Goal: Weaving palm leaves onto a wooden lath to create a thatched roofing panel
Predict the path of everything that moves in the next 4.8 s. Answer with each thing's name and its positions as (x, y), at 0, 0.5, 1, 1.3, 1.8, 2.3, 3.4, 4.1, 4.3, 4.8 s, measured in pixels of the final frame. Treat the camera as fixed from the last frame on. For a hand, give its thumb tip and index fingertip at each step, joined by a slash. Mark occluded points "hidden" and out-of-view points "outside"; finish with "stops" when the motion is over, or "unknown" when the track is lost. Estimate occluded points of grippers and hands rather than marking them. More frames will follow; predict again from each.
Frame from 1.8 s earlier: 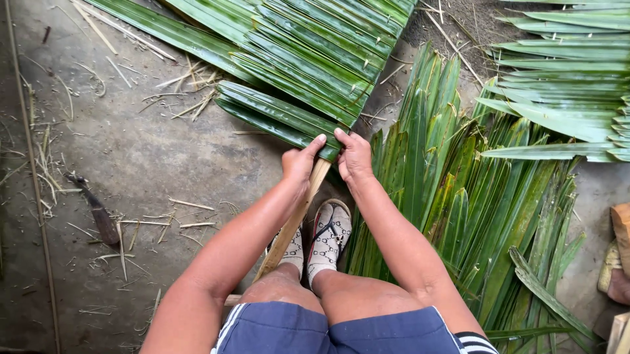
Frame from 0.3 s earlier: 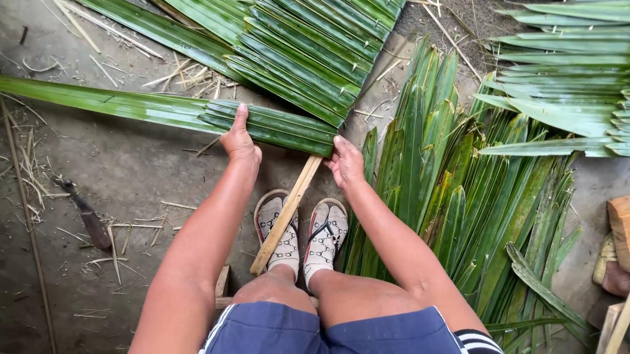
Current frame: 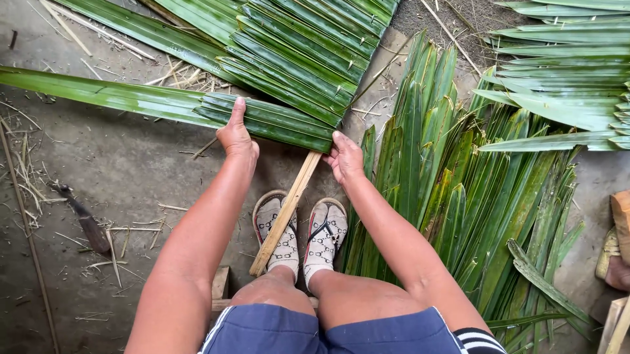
palm thatch panel on wooden lath: (305, 49) (305, 49) (304, 52) (307, 55) (303, 46) (292, 44) (290, 50) (289, 40) (287, 35) (288, 45)
folded palm leaf: (226, 111) (224, 104) (228, 94) (231, 94) (226, 90) (216, 87) (220, 90) (215, 82) (213, 80) hidden
thin stitching strip: (379, 74) (379, 74) (379, 74) (379, 74) (379, 74) (387, 69) (304, 109) (310, 109) (324, 99) (326, 81)
left hand: (237, 103)/(233, 112) (251, 100)/(244, 113) (313, 107)/(298, 111) (316, 105)/(302, 110) (314, 103)/(302, 109) (308, 98)/(291, 120) (312, 105)/(301, 109) (310, 100)/(296, 103) (309, 98)/(296, 101) (312, 77)/(297, 84)
right hand: (336, 134)/(335, 132) (338, 124)/(335, 127) (332, 122)/(335, 123) (334, 124)/(336, 122) (326, 141)/(333, 137) (452, 47)/(449, 49) (319, 108)/(318, 108) (317, 107)/(320, 107) (323, 103)/(325, 105) (316, 108)/(322, 96)

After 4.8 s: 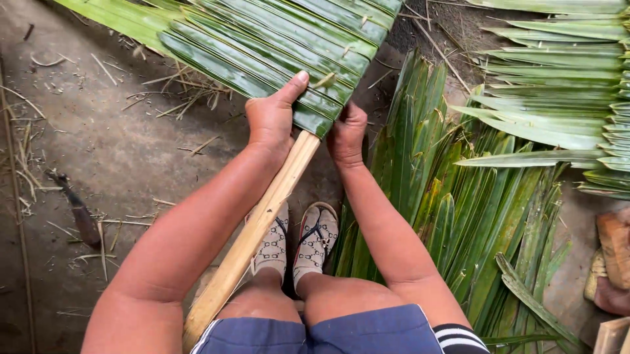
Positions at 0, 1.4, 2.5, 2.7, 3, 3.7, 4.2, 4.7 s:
palm thatch panel on wooden lath: (290, 41) (287, 47) (303, 66) (310, 67) (301, 82) (299, 63) (319, 17) (333, 23)
thin stitching strip: (324, 80) (322, 82) (317, 145) (319, 146) (315, 155) (335, 138) stops
left hand: (312, 73)/(297, 81) (307, 78)/(295, 87) (319, 112)/(309, 119) (320, 118)/(308, 126) (322, 133)/(312, 138) (317, 135)/(308, 150) (314, 201)/(305, 201) (308, 215)/(295, 187)
right hand: (314, 106)/(320, 95) (307, 114)/(313, 109) (318, 148)/(312, 144) (305, 166)/(309, 175) (304, 185)/(308, 198) (317, 192)/(313, 164) (334, 134)/(347, 113) (314, 229)/(314, 218)

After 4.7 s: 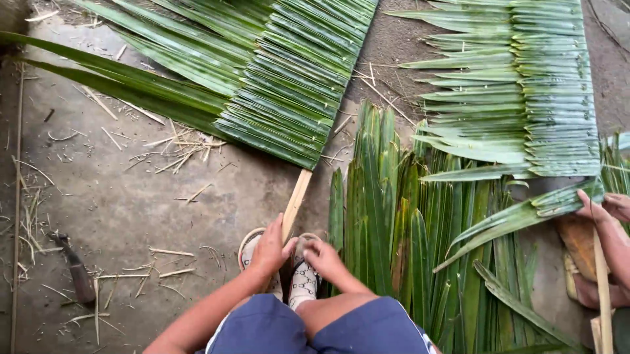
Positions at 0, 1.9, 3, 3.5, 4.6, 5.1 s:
palm thatch panel on wooden lath: (295, 79) (276, 96) stops
pair of long palm leaves: hidden (434, 294) (321, 279) (340, 271) (321, 212) (335, 196)
left hand: (294, 238)/(281, 214) (194, 265)/(198, 250) (286, 230)/(288, 221) (315, 240)/(315, 228) (268, 175)/(265, 179) (243, 151)/(238, 156)
right hand: (302, 252)/(301, 242) (435, 315)/(431, 321) (452, 314)/(453, 314) (339, 245)/(342, 241) (318, 205)/(314, 190) (316, 181)/(311, 172)

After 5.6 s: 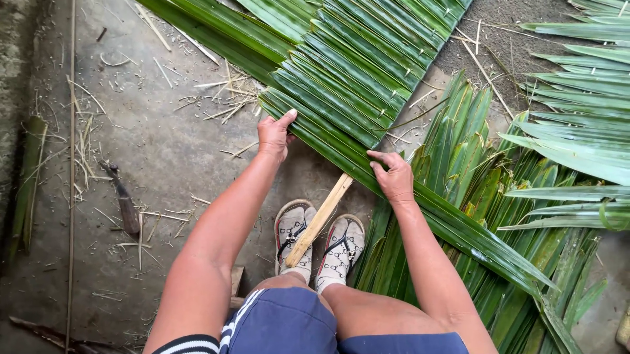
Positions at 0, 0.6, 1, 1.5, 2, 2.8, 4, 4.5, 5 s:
pair of long palm leaves: (394, 185) (400, 188) (396, 185) (397, 183) (395, 190) (397, 185) (299, 131) (267, 130) (270, 125)
left hand: (296, 111)/(289, 116) (328, 140)/(319, 140) (351, 154)/(343, 154) (350, 152)/(343, 154) (351, 153)/(342, 152) (345, 157)/(338, 157) (309, 123)/(295, 126) (291, 122)/(284, 121) (296, 117)/(288, 115)
right hand: (372, 164)/(369, 152) (369, 162)/(367, 151) (369, 163)/(365, 153) (371, 166)/(362, 155) (372, 170)/(363, 160) (359, 187)/(376, 168) (362, 149)/(363, 150) (365, 159)/(366, 159) (370, 154)/(369, 153)

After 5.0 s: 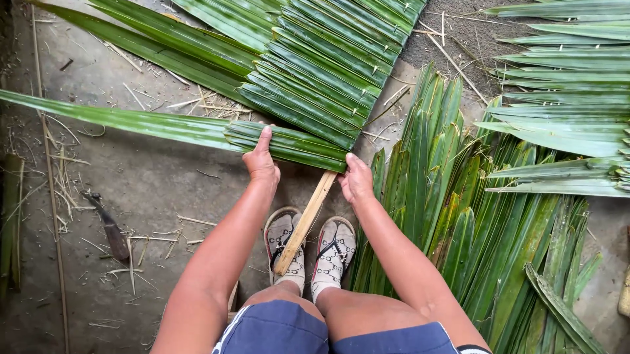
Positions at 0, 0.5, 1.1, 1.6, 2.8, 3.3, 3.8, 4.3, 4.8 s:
palm thatch panel on wooden lath: (325, 64) (325, 64) (316, 70) (306, 72) (297, 70) (299, 71) (295, 71) (297, 72) (294, 68)
pair of long palm leaves: (246, 138) (250, 120) (246, 112) (241, 109) stops
thin stitching strip: (389, 106) (389, 106) (389, 106) (360, 106) (351, 122) (339, 127) (339, 125) (335, 130) (331, 127)
left hand: (269, 127)/(262, 126) (314, 134)/(302, 139) (328, 131)/(316, 136) (322, 127)/(311, 131) stops
right hand: (349, 155)/(349, 154) (349, 145)/(350, 147) (346, 146)/(344, 156) (387, 100)/(376, 89) (353, 125)/(352, 121) (337, 130)/(337, 127) (341, 126)/(341, 125) (335, 130)/(339, 131) (332, 131)/(335, 130)

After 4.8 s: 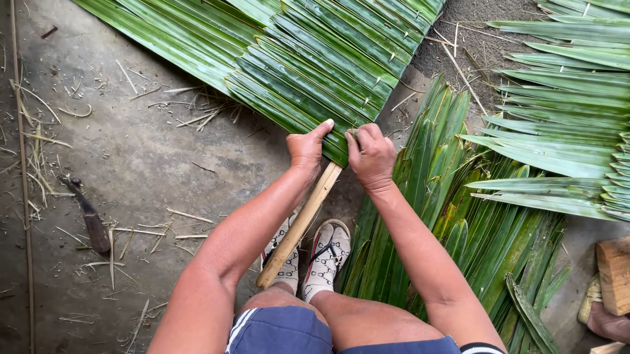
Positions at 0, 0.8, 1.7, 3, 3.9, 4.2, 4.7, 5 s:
palm thatch panel on wooden lath: (325, 67) (336, 57) (325, 67) (332, 74) (335, 87) (335, 90) (332, 87) (326, 97)
thin stitching strip: (351, 132) (324, 205) (321, 202) (368, 143) (349, 172) (346, 170) (345, 169) hidden
left hand: (336, 123)/(323, 125) (357, 96)/(335, 99) (347, 93)/(328, 98) (336, 116)/(322, 122) (351, 151)/(339, 156) (347, 151)/(336, 155) (348, 148)/(336, 153) (312, 177)/(310, 179)
right hand: (347, 134)/(351, 134) (354, 126)/(365, 114) (336, 141)/(345, 134) (369, 147)/(364, 148) (345, 191)/(340, 200) (349, 177)/(342, 190) (337, 212)/(335, 204) (386, 245)/(393, 235)

